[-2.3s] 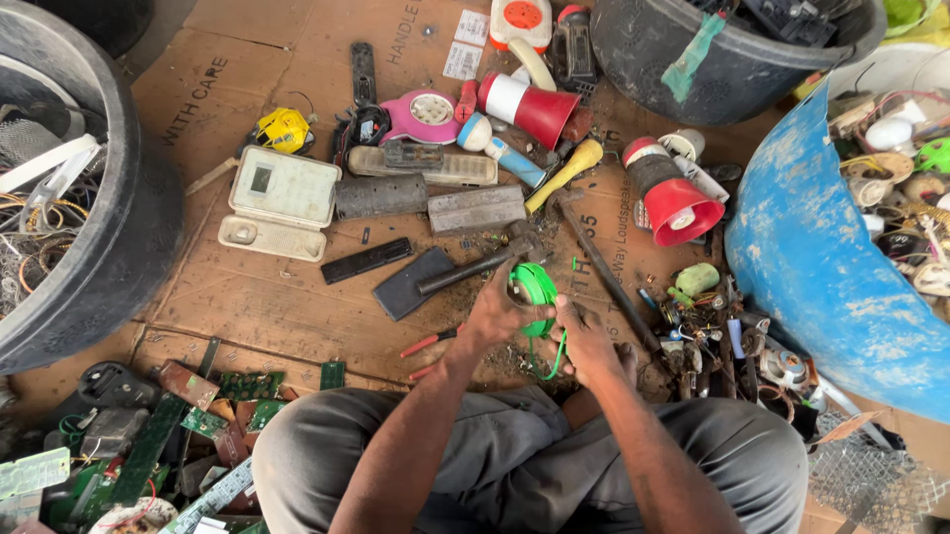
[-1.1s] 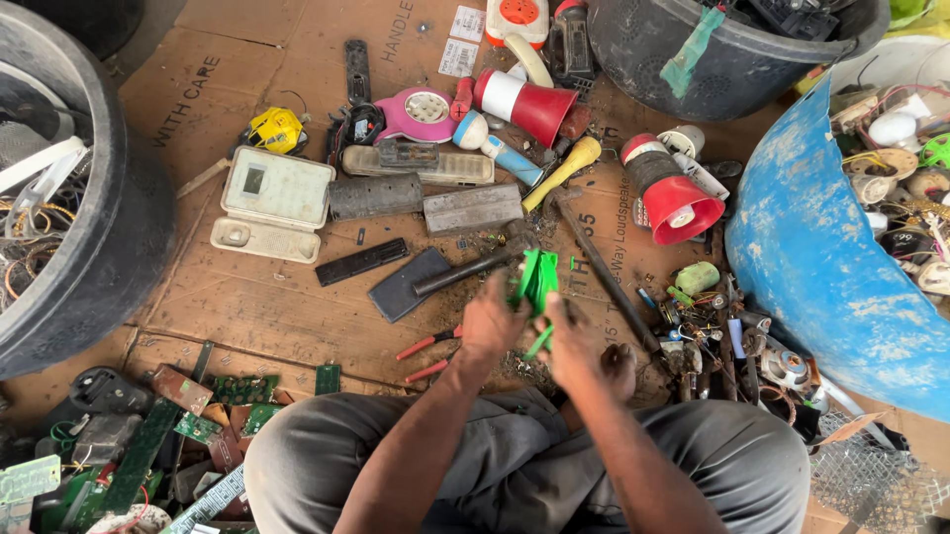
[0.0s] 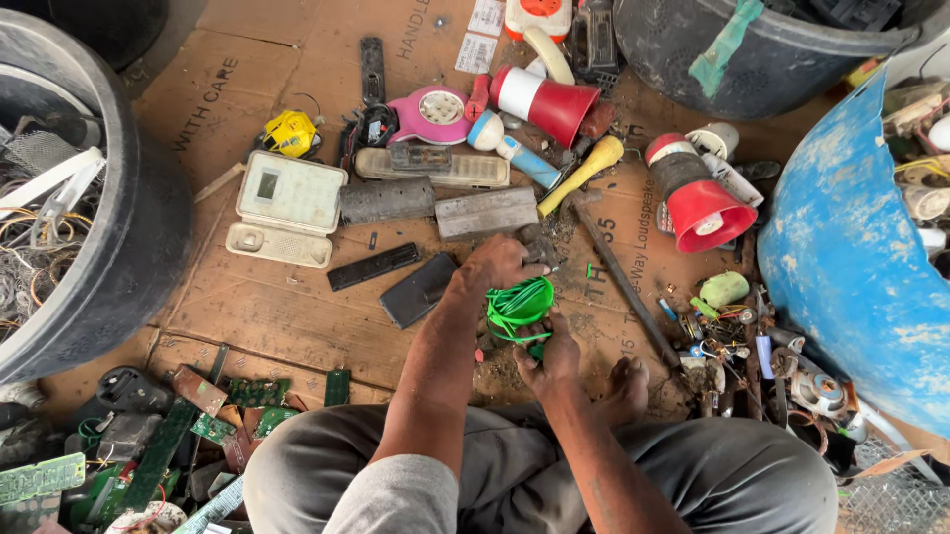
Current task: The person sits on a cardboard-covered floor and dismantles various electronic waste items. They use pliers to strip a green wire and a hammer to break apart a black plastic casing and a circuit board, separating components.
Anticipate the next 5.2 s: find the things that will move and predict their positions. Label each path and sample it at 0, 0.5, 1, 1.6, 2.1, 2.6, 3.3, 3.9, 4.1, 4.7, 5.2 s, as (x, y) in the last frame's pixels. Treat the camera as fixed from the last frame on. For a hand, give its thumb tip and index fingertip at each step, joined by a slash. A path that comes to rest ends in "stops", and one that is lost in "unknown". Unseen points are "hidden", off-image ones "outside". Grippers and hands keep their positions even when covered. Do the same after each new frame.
green reel half with handle: (522, 309) (551, 294) (509, 306) (518, 293) (530, 297) (537, 297) (519, 310) (512, 337) (540, 322) (660, 271) (693, 260)
green bowl-shaped reel half: (520, 291) (538, 289) (528, 279) (516, 268) (520, 289) (517, 290) (520, 293) (518, 267) (461, 246) (404, 277) (420, 260)
green wire: (512, 309) (535, 337) (518, 339) (511, 313) (519, 350) (523, 329) (519, 308) (533, 272) (511, 261) (442, 301) (467, 301)
left hand: (547, 270)/(515, 271) (535, 275)/(518, 277) (506, 249)/(502, 255) (536, 264)/(531, 255) (515, 280)/(512, 261) (515, 290)/(500, 269) (514, 254)/(507, 259) (513, 217)/(503, 225) (427, 206)/(422, 232) (352, 245)/(366, 247) (369, 229)/(387, 238)
right hand: (557, 309)/(549, 325) (545, 289)/(560, 299) (526, 313)/(519, 306) (523, 308)/(526, 301) (526, 321)/(526, 309) (535, 298)/(548, 287) (542, 313)/(531, 328) (550, 345)/(538, 342) (576, 337)/(570, 334) (685, 302)/(695, 297) (751, 303)/(767, 291)

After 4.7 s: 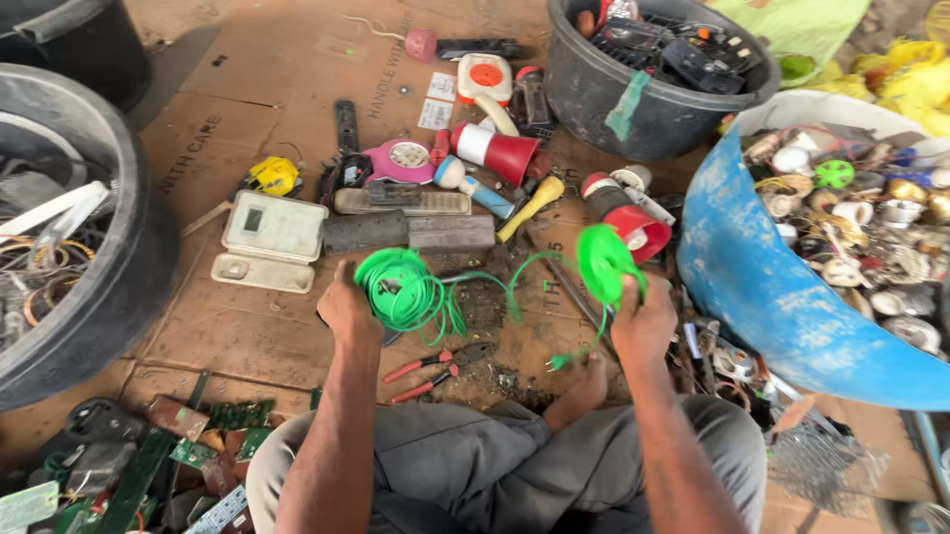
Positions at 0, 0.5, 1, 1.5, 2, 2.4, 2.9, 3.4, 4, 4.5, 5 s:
green reel half with handle: (604, 264) (627, 248) (584, 260) (521, 285) (406, 259) (370, 266) (369, 265) (310, 306) (351, 319) stops
green bowl-shaped reel half: (392, 285) (404, 270) (433, 306) stops
green wire: (427, 301) (450, 297) (493, 316) (489, 344) (468, 314) (468, 315) (460, 310) (452, 312) (454, 322) (465, 321) (469, 324)
red-handled pliers: (438, 366) (438, 366) (438, 366) (438, 366) (430, 383) (449, 367) (532, 363) (528, 336) (512, 324) (513, 324) (520, 340)
green plug: (558, 360) (558, 360) (558, 360) (558, 360) (558, 360) (558, 360) hidden hidden (485, 275) (499, 278) (517, 287)
left hand: (343, 261)/(355, 263) (357, 248)/(372, 255) (482, 259)/(466, 256) (499, 298)/(495, 308) (439, 264)/(448, 260) (404, 252)/(417, 247) (392, 256)/(411, 250) (357, 269)/(346, 281) (460, 281)/(458, 282) (473, 294)/(483, 271) (483, 300)/(491, 289)
right hand: (625, 279)/(633, 275) (672, 267)/(681, 258) (640, 281)/(634, 270) (574, 292)/(572, 287) (440, 395)/(429, 388) (452, 382)/(463, 378) (532, 368)/(533, 371) (530, 365)/(526, 349) (510, 365)/(507, 354) (514, 361)/(509, 350) (514, 376)/(500, 347)

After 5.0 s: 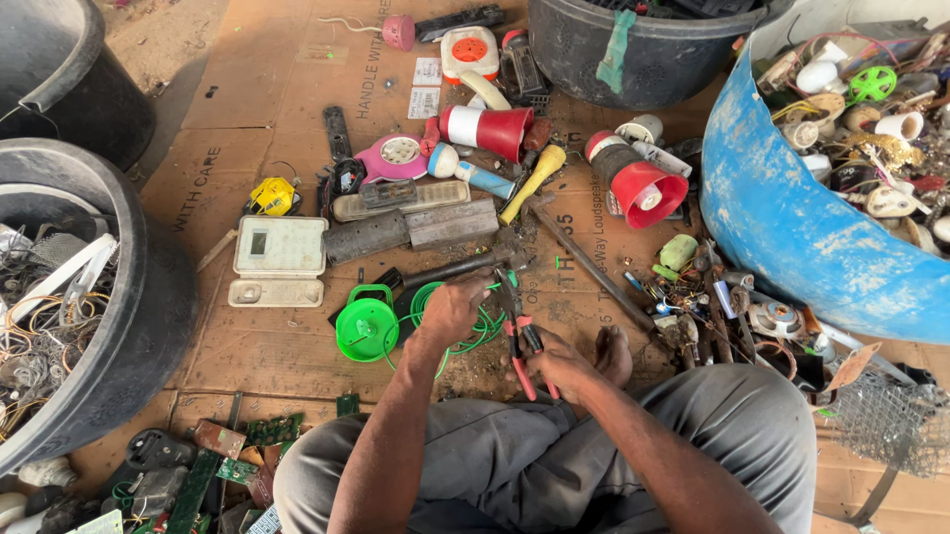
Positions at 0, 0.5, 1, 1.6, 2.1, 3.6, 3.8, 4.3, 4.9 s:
green reel half with handle: (367, 328) (367, 328) (367, 328) (367, 328) (367, 328) (367, 328) (367, 328) (372, 283) (288, 272)
green wire: (472, 320) (475, 320) (473, 319) (477, 317) (474, 310) (451, 318) (451, 318) (451, 318) (462, 320)
red-handled pliers: (521, 332) (521, 330) (523, 332) (524, 332) (524, 326) (515, 321) (513, 313) (504, 331) (503, 339)
green plug: (508, 279) (504, 286) (517, 289) (828, 163) stops
left hand: (484, 294)/(491, 282) (482, 301)/(496, 289) (487, 299)/(499, 286) (481, 295)/(488, 284) (457, 285)/(454, 275) (341, 263)/(334, 264) (349, 297)/(330, 307) (341, 270)/(336, 264) (254, 285)/(242, 279)
right hand: (525, 367)/(510, 339) (530, 365)/(511, 328) (526, 356)/(518, 334) (516, 339)/(515, 344) (534, 335)/(530, 328) (538, 340)/(542, 328) (529, 348)/(532, 334) (507, 326)/(511, 295) (547, 328)/(540, 323)

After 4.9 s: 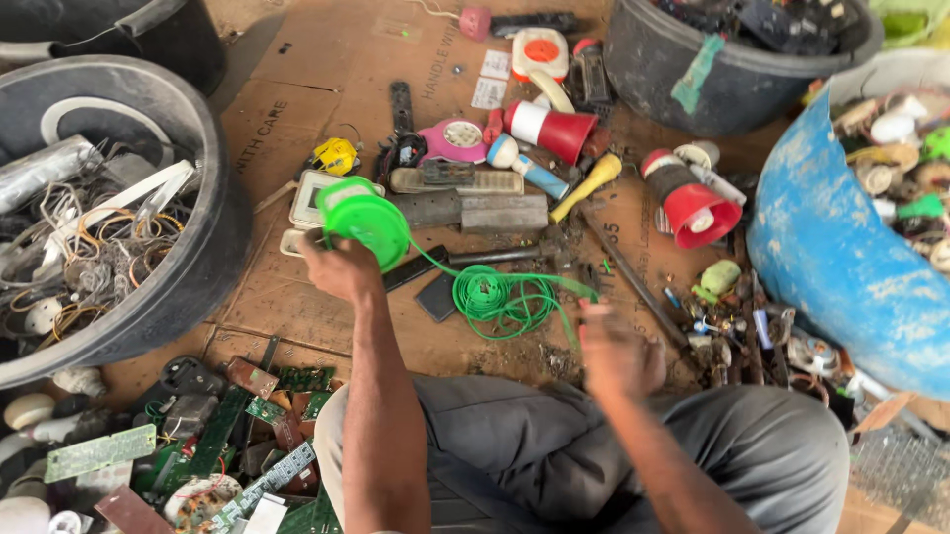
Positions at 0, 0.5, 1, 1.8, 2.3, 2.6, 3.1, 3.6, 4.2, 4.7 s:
green reel half with handle: (365, 228) (545, 295) hidden hidden hidden hidden hidden hidden hidden hidden
green bowl-shaped reel half: (478, 291) (478, 291) (476, 287) (540, 286) (467, 253) (534, 277) (501, 266) (519, 280) (421, 242) (493, 268)
green wire: (512, 301) (611, 321) (519, 307) (535, 318) (540, 300) (515, 339) (547, 339) (554, 331) (546, 331) (542, 333)
left hand: (330, 237)/(319, 230) (527, 272)/(522, 263) (488, 292)/(455, 269) (543, 274)/(543, 263) (478, 239)/(468, 225) (538, 300)/(531, 247) (470, 251)/(513, 239) (493, 242)/(496, 257) (384, 210)/(390, 224) (468, 234)/(470, 257)
right hand: (597, 318)/(587, 314) (564, 290)/(600, 285) (804, 309)/(797, 303) (521, 329)/(550, 271) (578, 313)/(578, 289) (524, 349)/(532, 290) (546, 319)/(542, 283) (516, 315)/(525, 306) (505, 400)/(502, 391) (567, 292)/(590, 259)

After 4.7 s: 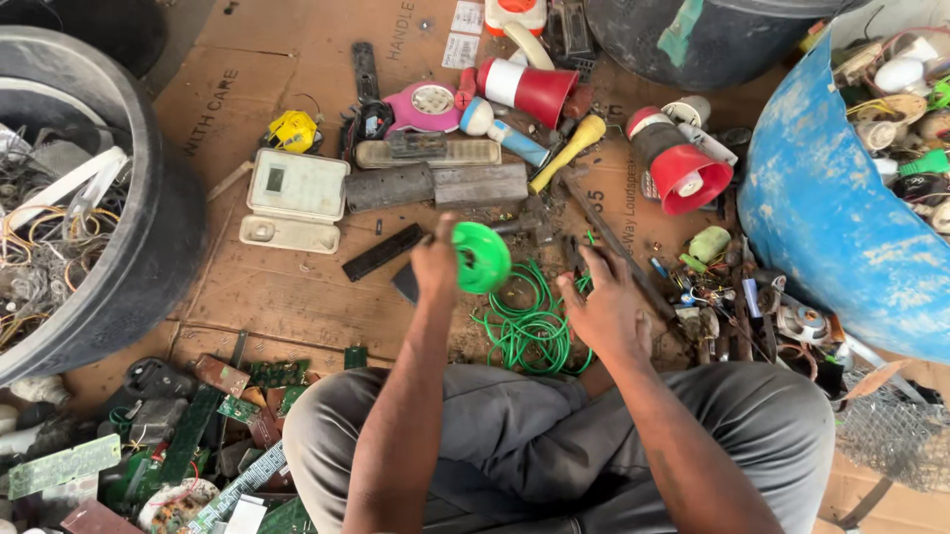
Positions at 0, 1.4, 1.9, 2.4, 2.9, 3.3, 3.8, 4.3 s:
green bowl-shaped reel half: (477, 258) hidden (68, 520) stops
green wire: (531, 326) (528, 320) (536, 331) (523, 305) (478, 350) (473, 461) hidden hidden
right hand: (559, 281)/(583, 245) (536, 316)/(525, 310) (563, 330)/(559, 309) (621, 282)/(631, 237) (548, 343)/(542, 334) (569, 522)/(528, 483) (637, 294)/(635, 263) (586, 325)/(568, 290)

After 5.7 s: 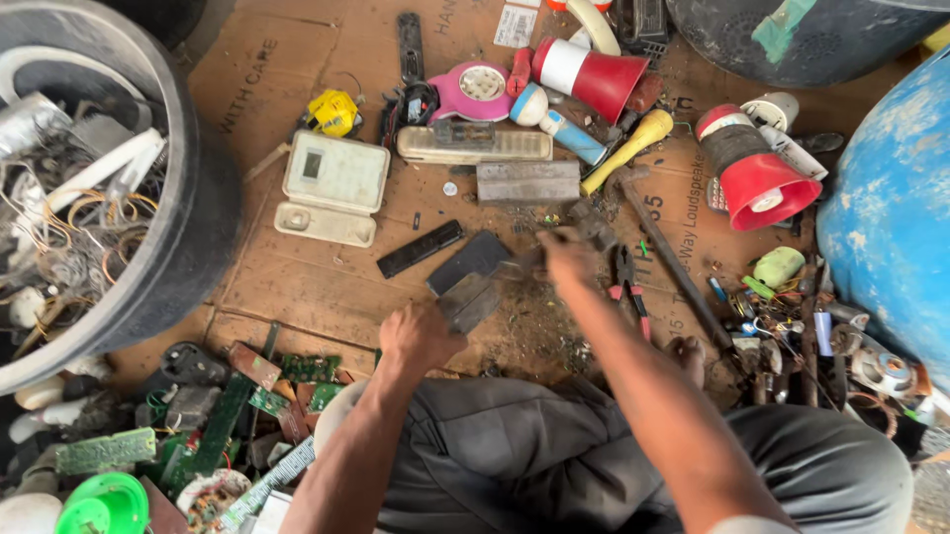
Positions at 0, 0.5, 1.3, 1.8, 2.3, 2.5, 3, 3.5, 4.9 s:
hammer: (552, 252) (600, 259) (634, 237) (629, 226) (579, 242) (624, 215) (589, 238) (585, 260) (568, 260)
dark gray plastic casing: (469, 303) (529, 258) (534, 257) (534, 257) (537, 259) (537, 255) (539, 264) (536, 255) (524, 257)
left hand: (459, 340)/(435, 320) (527, 292)/(493, 255) (513, 285)/(500, 255) (514, 282)/(499, 254) (514, 279)/(501, 254) (517, 282)/(505, 257) (522, 289)/(507, 265) (519, 286)/(505, 258) (525, 296)/(495, 265)
right hand: (550, 235)/(558, 232) (596, 303)/(602, 304) (618, 283)/(617, 286) (622, 273)/(616, 279) (580, 285)/(600, 295) (614, 267)/(608, 277) (588, 272)/(612, 283) (590, 290)/(615, 296) (575, 297)/(592, 320)

